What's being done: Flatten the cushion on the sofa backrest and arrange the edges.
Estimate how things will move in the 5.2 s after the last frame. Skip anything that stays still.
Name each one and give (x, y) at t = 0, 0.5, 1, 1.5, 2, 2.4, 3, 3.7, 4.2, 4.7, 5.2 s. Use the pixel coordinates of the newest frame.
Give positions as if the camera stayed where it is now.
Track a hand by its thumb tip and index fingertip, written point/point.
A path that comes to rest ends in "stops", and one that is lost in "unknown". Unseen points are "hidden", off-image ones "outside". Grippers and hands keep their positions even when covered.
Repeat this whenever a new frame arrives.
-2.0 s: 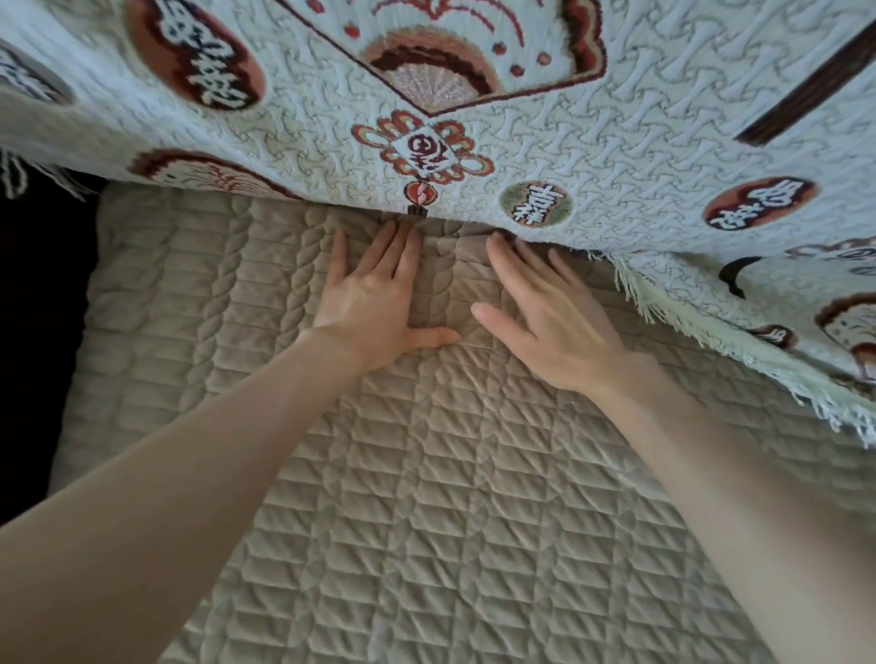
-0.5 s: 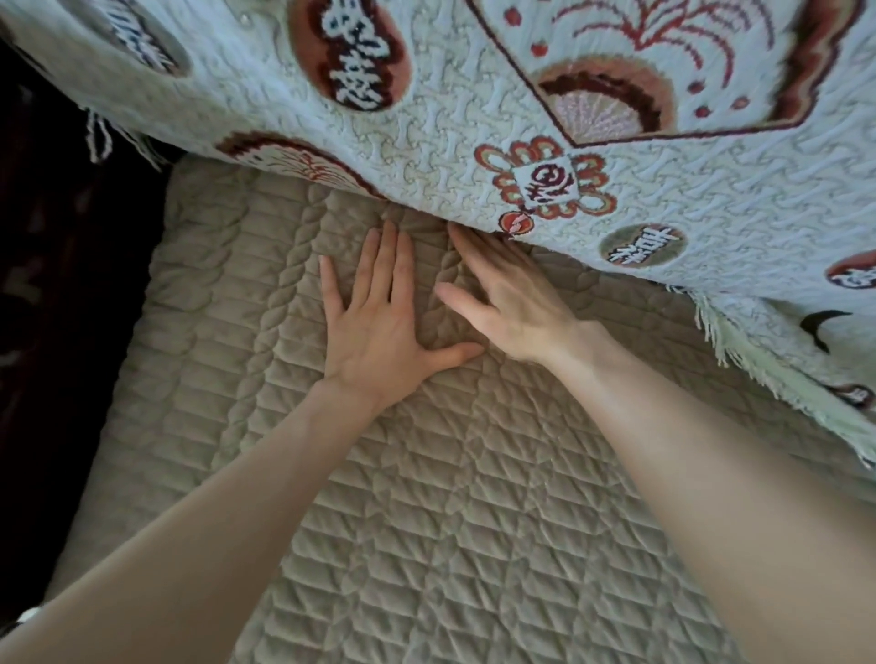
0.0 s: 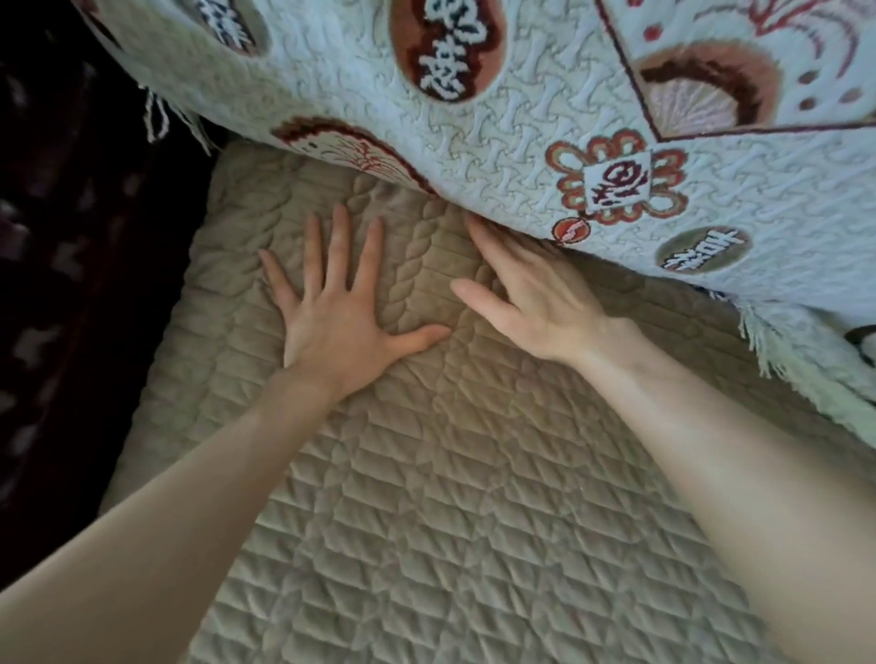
white fringed sofa cover with red fan pattern: (602, 137) (588, 131) (610, 87) (658, 99) (683, 108) (696, 135) (773, 148) (862, 192) outside outside outside
left hand: (451, 322)/(373, 205) (452, 318)/(376, 203) (384, 215)/(346, 168) (425, 233)/(409, 191) (507, 250)/(518, 194) (515, 253)/(493, 213) (593, 314)/(570, 274) (735, 335)/(727, 280) (763, 346)/(726, 288) (805, 361)/(754, 310) (836, 397)/(803, 315)
right hand: (451, 276)/(463, 203) (412, 246)/(433, 190) (454, 234)/(472, 188) (555, 265)/(570, 229) (568, 268)/(587, 223) (583, 274)/(604, 226) (688, 324)/(715, 274) (791, 341)/(781, 300) (830, 356)/(820, 313) (853, 343)/(836, 309) (852, 365)/(853, 312)

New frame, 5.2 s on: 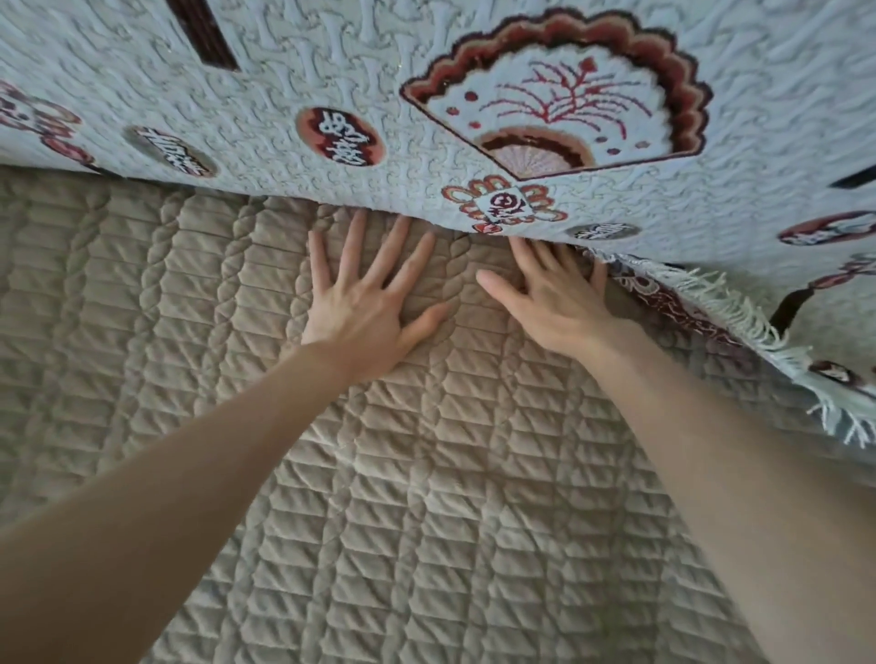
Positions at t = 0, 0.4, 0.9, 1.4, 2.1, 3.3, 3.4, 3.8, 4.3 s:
white fringed sofa cover with red fan pattern: (479, 116) (498, 126) (485, 125) (480, 140) (480, 140) (670, 162) (675, 161) (689, 167) (743, 172)
left hand: (449, 303)/(429, 228) (460, 268)/(426, 198) (393, 264)/(360, 196) (411, 325)/(392, 242) (521, 415)/(493, 341) (652, 319)/(627, 269) (656, 328)/(638, 270) (704, 316)/(691, 250) (739, 329)/(737, 262)
right hand: (485, 269)/(511, 218) (493, 303)/(518, 245) (443, 263)/(464, 213) (460, 318)/(491, 246) (592, 414)/(609, 344) (730, 300)/(722, 251) (724, 305)/(719, 253) (756, 302)/(758, 260) (804, 305)/(800, 272)

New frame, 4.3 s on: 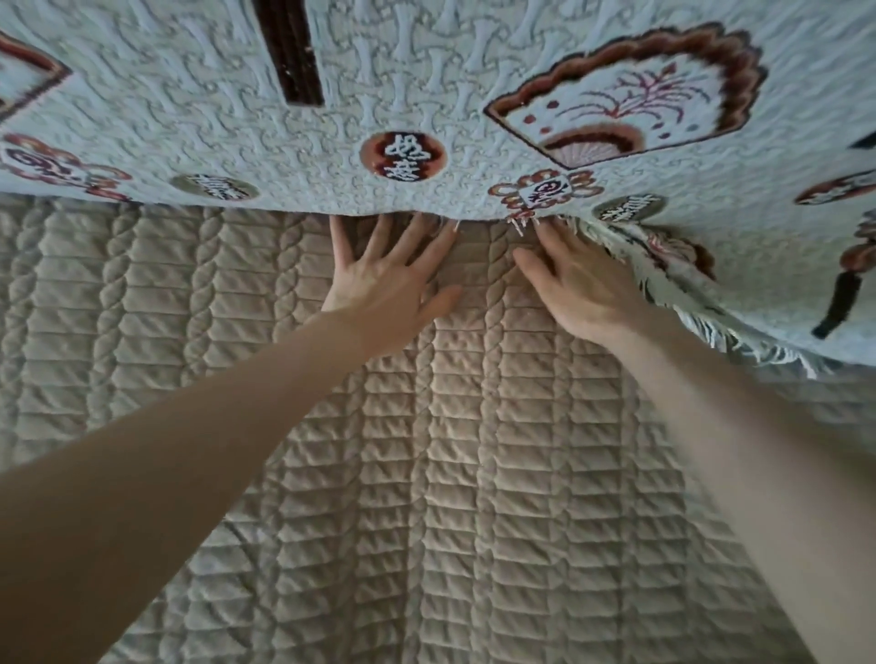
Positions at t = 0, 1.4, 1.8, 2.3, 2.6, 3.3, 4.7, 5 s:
white fringed sofa cover with red fan pattern: (452, 109) (586, 119) (617, 121) (652, 120) (658, 124) (760, 129) (802, 116) (791, 122)
left hand: (458, 280)/(452, 208) (619, 269)/(570, 201) (669, 275)/(625, 207) (698, 274)/(666, 205) (727, 292)/(686, 215) (736, 327)/(693, 234) (848, 276)/(829, 210) (838, 273)/(800, 206)
right hand: (518, 246)/(536, 212) (662, 271)/(664, 220) (697, 260)/(694, 212) (749, 280)/(751, 227) (769, 250)/(765, 209) (832, 292)/(863, 235) outside/(866, 220) (871, 266)/(852, 219)

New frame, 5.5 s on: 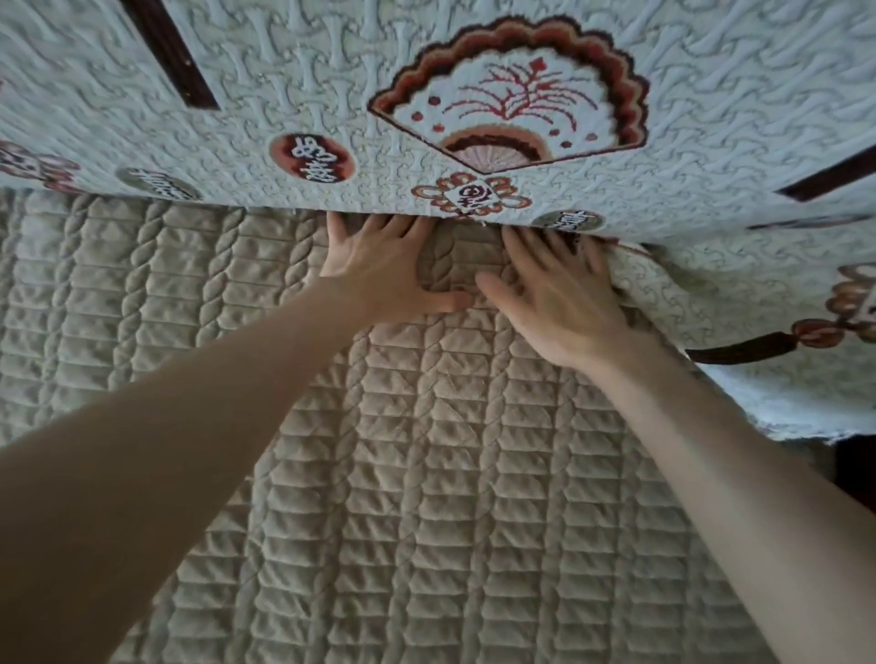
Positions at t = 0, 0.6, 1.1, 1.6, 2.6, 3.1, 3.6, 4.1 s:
white fringed sofa cover with red fan pattern: (438, 109) (455, 104) (470, 98) (492, 112) (522, 113) (525, 110) (516, 117) (519, 116)
left hand: (473, 290)/(437, 193) (441, 295)/(373, 194) (564, 347)/(546, 243) (652, 325)/(630, 225) (744, 358)/(729, 254) (747, 346)/(726, 253) (771, 324)/(725, 239) (772, 337)/(741, 241)
right hand: (480, 276)/(504, 220) (485, 277)/(519, 219) (613, 280)/(625, 229) (694, 287)/(695, 245) (775, 280)/(743, 255) (768, 305)/(760, 263) (787, 293)/(781, 257) (804, 315)/(772, 259)

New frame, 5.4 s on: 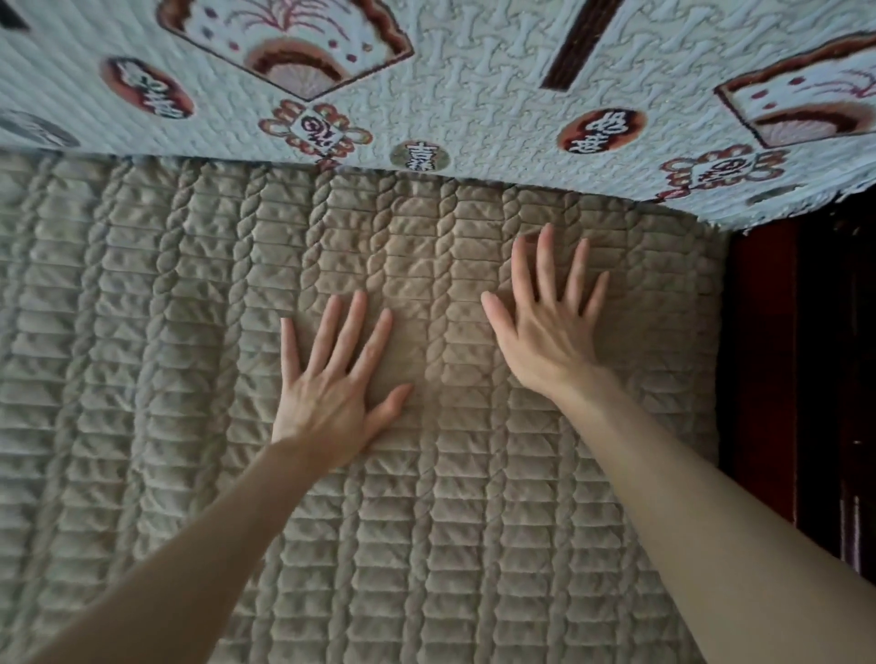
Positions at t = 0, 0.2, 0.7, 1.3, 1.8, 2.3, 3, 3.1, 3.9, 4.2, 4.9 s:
beige quilted seat cover: (383, 424) (366, 414) (337, 410) (335, 412) (347, 420) (351, 409) (350, 404) (353, 405) (392, 406) (389, 406) (406, 406)
left hand: (409, 380)/(385, 308) (327, 418)/(309, 354) (199, 444)/(170, 375) (204, 523)/(177, 427) (256, 379)/(230, 290) (288, 244)/(249, 165) (232, 237)/(219, 176) (238, 216)/(222, 156) (426, 257)/(410, 189) (495, 282)/(486, 214) (567, 310)/(549, 234)
right hand: (484, 293)/(521, 234) (395, 357)/(433, 290) (279, 441)/(303, 374) (220, 467)/(250, 403) (267, 360)/(297, 295) (301, 227)/(339, 169) (269, 226)/(300, 171) (275, 202)/(308, 158) (447, 247)/(483, 185) (544, 267)/(582, 205) (588, 264)/(647, 203)

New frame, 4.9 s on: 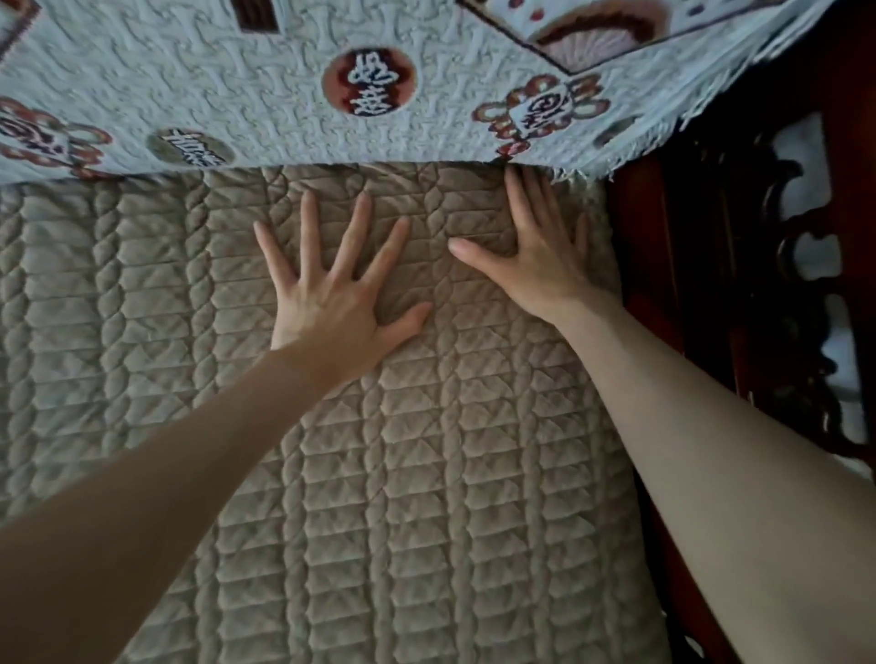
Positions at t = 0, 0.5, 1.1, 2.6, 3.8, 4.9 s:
beige quilted seat cover: (342, 418) (365, 413) (366, 395) (340, 483) (360, 551) (119, 574)
left hand: (431, 299)/(401, 213) (467, 305)/(444, 217) (504, 334)/(463, 247) (516, 599)/(490, 490) outside/(498, 579) outside/(85, 593)
right hand: (454, 240)/(513, 159) (486, 216)/(566, 155) (499, 210)/(569, 160) (562, 525)/(629, 461) outside/(642, 587) outside/(245, 551)

